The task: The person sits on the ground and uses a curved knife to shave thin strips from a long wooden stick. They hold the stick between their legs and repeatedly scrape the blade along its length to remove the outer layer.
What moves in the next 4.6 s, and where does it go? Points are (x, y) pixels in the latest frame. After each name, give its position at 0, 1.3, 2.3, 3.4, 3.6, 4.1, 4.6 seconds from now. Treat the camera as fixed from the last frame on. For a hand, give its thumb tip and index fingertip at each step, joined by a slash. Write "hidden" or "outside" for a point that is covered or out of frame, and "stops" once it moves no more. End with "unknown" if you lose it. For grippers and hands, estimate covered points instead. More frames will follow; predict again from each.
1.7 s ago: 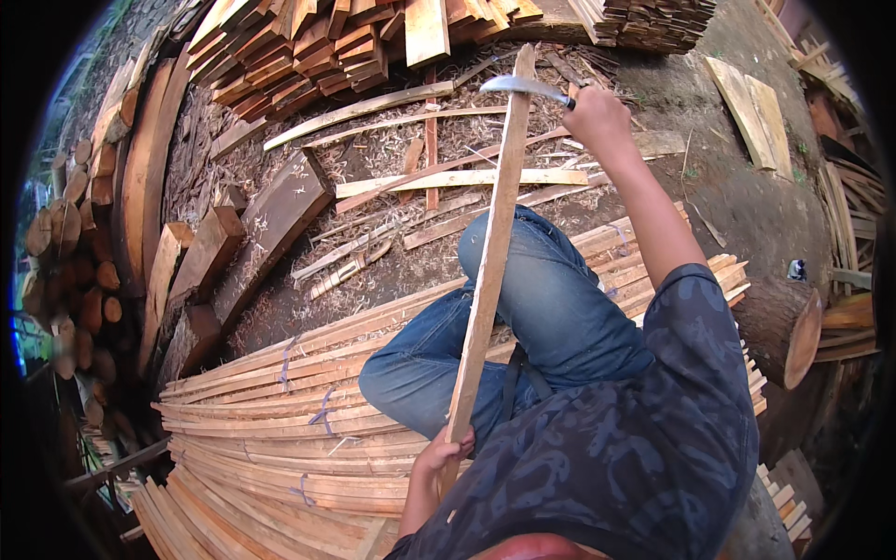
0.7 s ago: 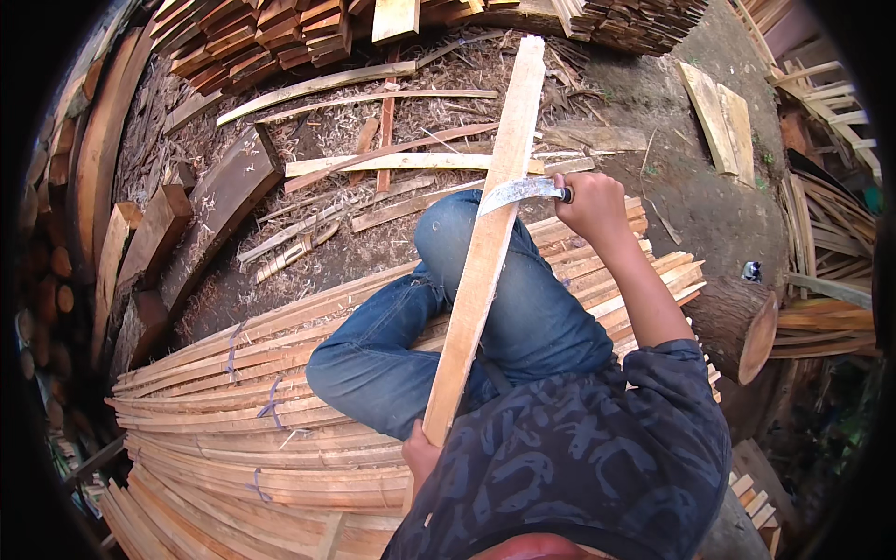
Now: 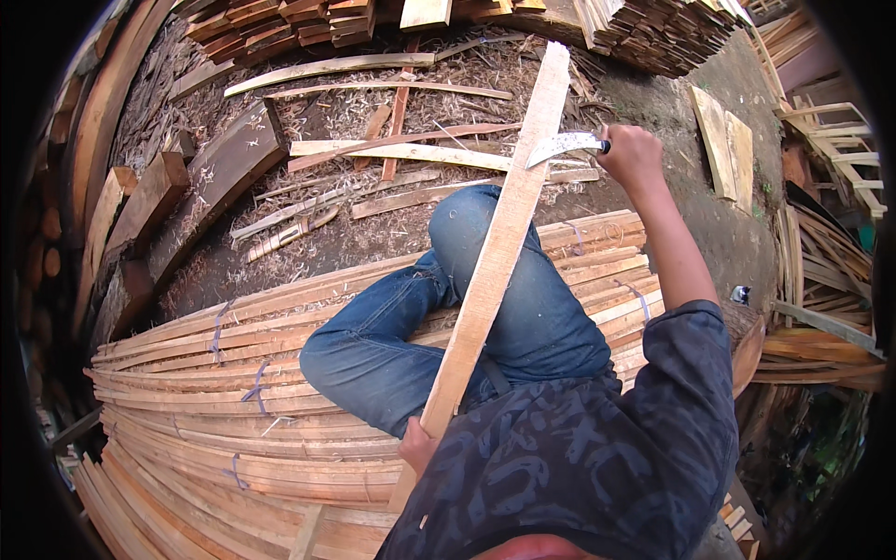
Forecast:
long wooden slat: (498, 252) (508, 255) (479, 251) (499, 240) (491, 248) (509, 262) (510, 253)
curved knife: (571, 141) (544, 174) (550, 190) (669, 59) (584, 140) (552, 181) (609, 39)
left hand: (451, 417)/(421, 427) (450, 431)/(438, 432) (446, 435)/(432, 430) (458, 430)/(437, 412) (456, 435)/(432, 419) (469, 431)/(438, 419) (464, 425)/(440, 417)
right hand: (603, 141)/(610, 141) (581, 176)/(581, 171) (571, 190)/(583, 197) (669, 89)/(677, 99) (601, 150)/(609, 161) (592, 178)/(595, 171) (649, 75)/(658, 77)

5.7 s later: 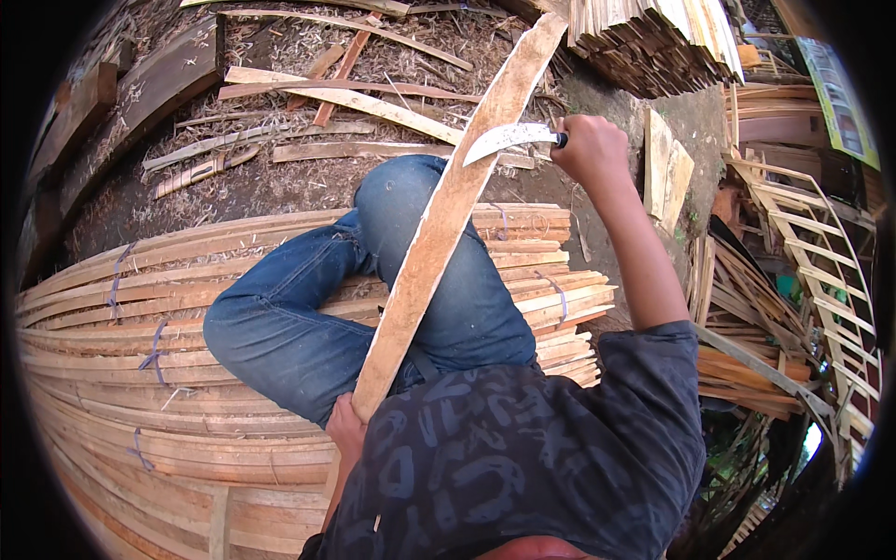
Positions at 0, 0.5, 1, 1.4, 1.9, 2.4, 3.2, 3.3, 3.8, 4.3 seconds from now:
long wooden slat: (440, 231) (450, 233) (434, 227) (444, 225) (418, 229) (389, 226) (387, 215) (383, 219) (366, 214) (415, 229)
curved knife: (521, 133) (676, 60) (524, 104) (649, 90) (511, 169) (431, 202) (582, 99) (518, 164) (431, 217) (479, 178)
left hand: (381, 405)/(350, 394) (377, 405)/(352, 397) (376, 409)/(347, 400) (378, 405)/(349, 398) (374, 402)/(347, 397) (368, 391)/(342, 386) (366, 393)/(344, 390) (365, 395)/(344, 393) (378, 376)/(352, 377) (387, 378)/(357, 375)
right hand: (563, 145)/(569, 140) (665, 93)/(672, 102) (566, 123)/(575, 127) (643, 126)/(649, 135) (473, 186)/(474, 212) (460, 212)/(468, 212) (572, 127)/(578, 139) (499, 184)/(500, 197) (457, 252)/(462, 230) (514, 203)/(530, 192)

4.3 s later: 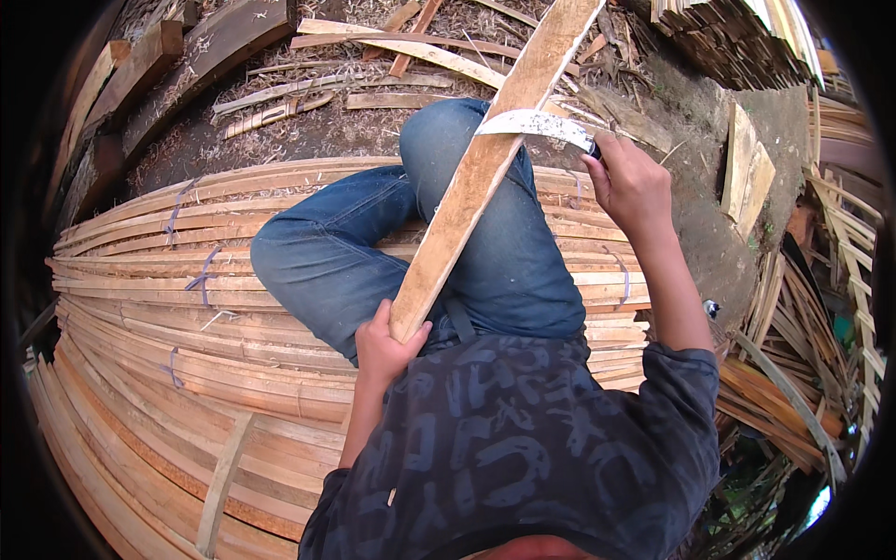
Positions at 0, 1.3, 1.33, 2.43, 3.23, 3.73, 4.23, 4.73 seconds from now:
long wooden slat: (479, 175) (498, 182) (499, 182) (492, 180) (494, 188) (450, 137) (450, 157) (462, 168)
curved knife: (546, 125) (569, 109) (589, 79) (521, 130) (660, 101) (487, 106) (490, 141) (471, 174)
left hand: (428, 324)/(399, 316) (432, 329)/(401, 323) (432, 329)/(401, 324) (408, 343)/(392, 329) (408, 348)/(389, 348) (387, 333)/(369, 321) (386, 334)/(371, 332) (388, 338)/(374, 342)
right hand: (582, 155)/(599, 146) (612, 135)/(631, 130) (634, 115)/(652, 114) (558, 178)/(567, 162) (668, 139)/(664, 142) (528, 148)/(537, 132) (531, 167)/(546, 153) (520, 189)/(532, 173)

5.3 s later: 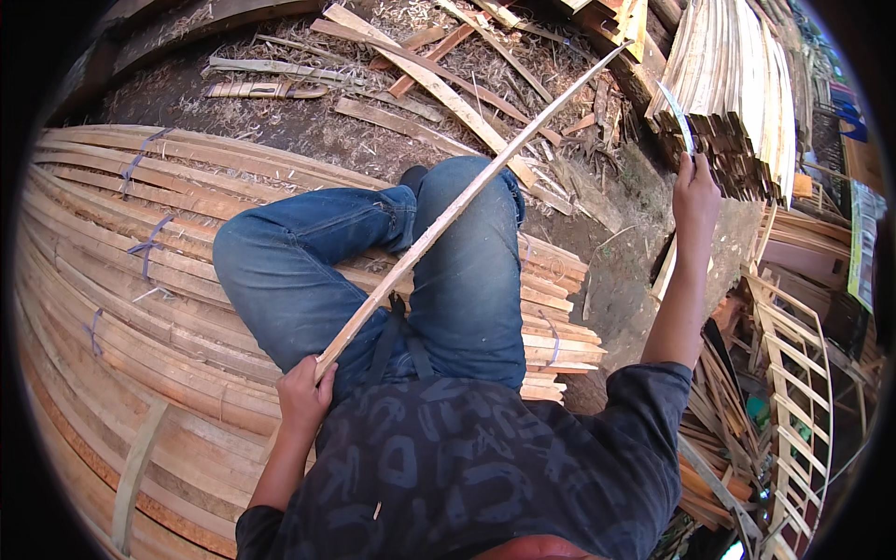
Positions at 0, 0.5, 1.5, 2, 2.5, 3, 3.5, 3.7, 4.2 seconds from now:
long wooden slat: (448, 217) (441, 232) (443, 235) (432, 238) (453, 228) (456, 221) stops
curved knife: (683, 123) (452, 219) (521, 194) (517, 173) (610, 188) (504, 196) (739, 158) (717, 189) (561, 173)
right hand: (680, 156)/(683, 166) (493, 258)/(507, 244) (553, 238)/(562, 234) (572, 207)/(587, 208) (605, 223)/(605, 227) (537, 229)/(563, 222) (733, 174)/(729, 191) (706, 205)/(698, 224) (588, 208)/(605, 203)

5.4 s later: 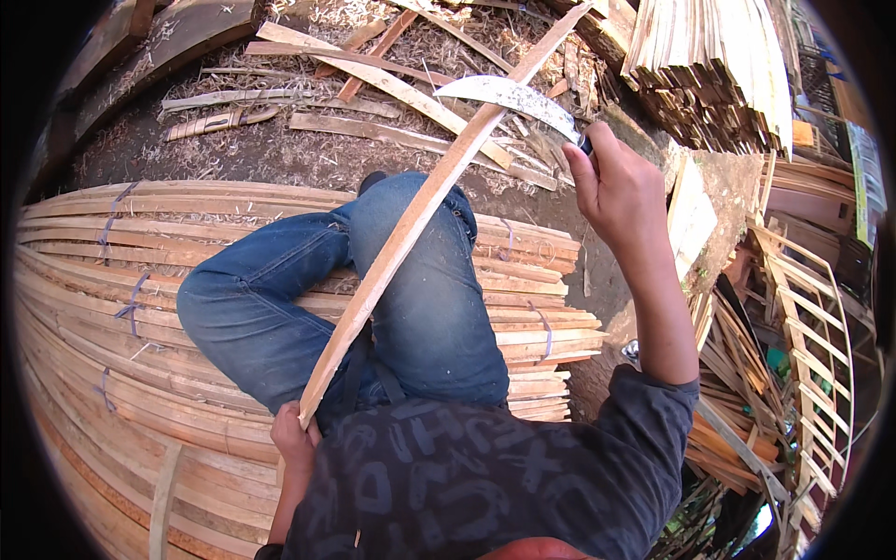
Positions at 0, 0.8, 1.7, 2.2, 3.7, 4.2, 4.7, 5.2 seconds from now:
long wooden slat: (416, 217) (440, 222) (464, 233) (472, 235) (440, 234) (441, 228) (388, 207) (365, 198)
curved knife: (525, 101) (766, 139) (569, 124) (786, 125) (597, 88) (722, 124) (602, 161) (453, 112)
left hand: (306, 409)/(300, 408) (315, 407)/(306, 403) (310, 415)/(308, 414) (320, 413)/(310, 406) (327, 403)/(311, 386) (326, 409)/(310, 389) (313, 399)/(300, 384) (309, 394)/(299, 382)
right hand: (561, 148)/(587, 148) (754, 155)/(755, 171) (604, 152)/(637, 149) (780, 163)/(782, 183) (643, 122)/(660, 145) (708, 145)/(716, 168) (560, 165)/(551, 197) (506, 118)/(515, 140)

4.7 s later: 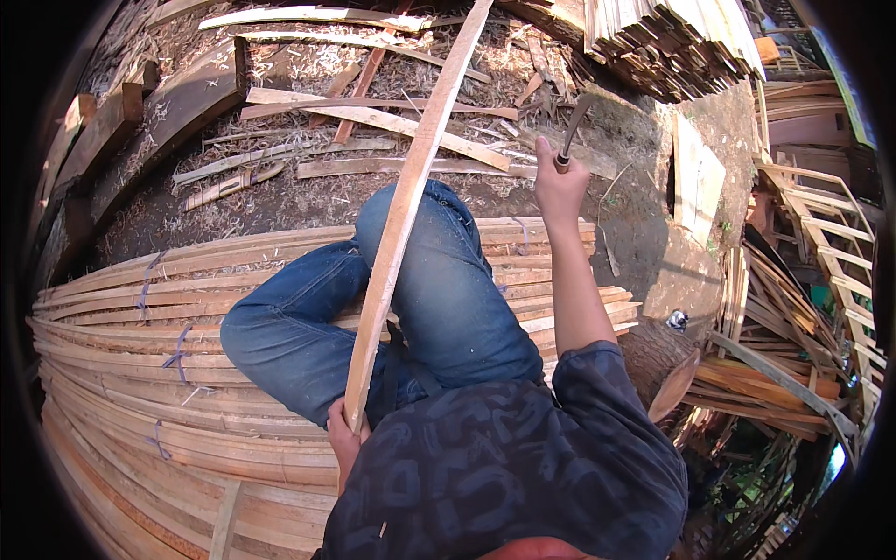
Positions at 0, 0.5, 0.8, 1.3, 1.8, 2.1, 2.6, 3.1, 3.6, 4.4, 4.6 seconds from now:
long wooden slat: (399, 224) (375, 218) (374, 219) (363, 201) (361, 203) (353, 207) (376, 212) (360, 205) (357, 204) (353, 205) (352, 199)
curved knife: (571, 132) (425, 123) (390, 185) (443, 66) (558, 94) (485, 205) (415, 146) (353, 173) (469, 19) (348, 135) (419, 29)
right hand: (535, 145)/(536, 176) (469, 115)/(484, 133) (452, 160)/(464, 164) (480, 91)/(491, 97) (551, 113)/(558, 122) (479, 212)/(485, 230) (463, 137)/(476, 147) (437, 145)/(443, 147) (505, 71)/(508, 78) (430, 113)/(434, 117) (473, 46)/(481, 49)

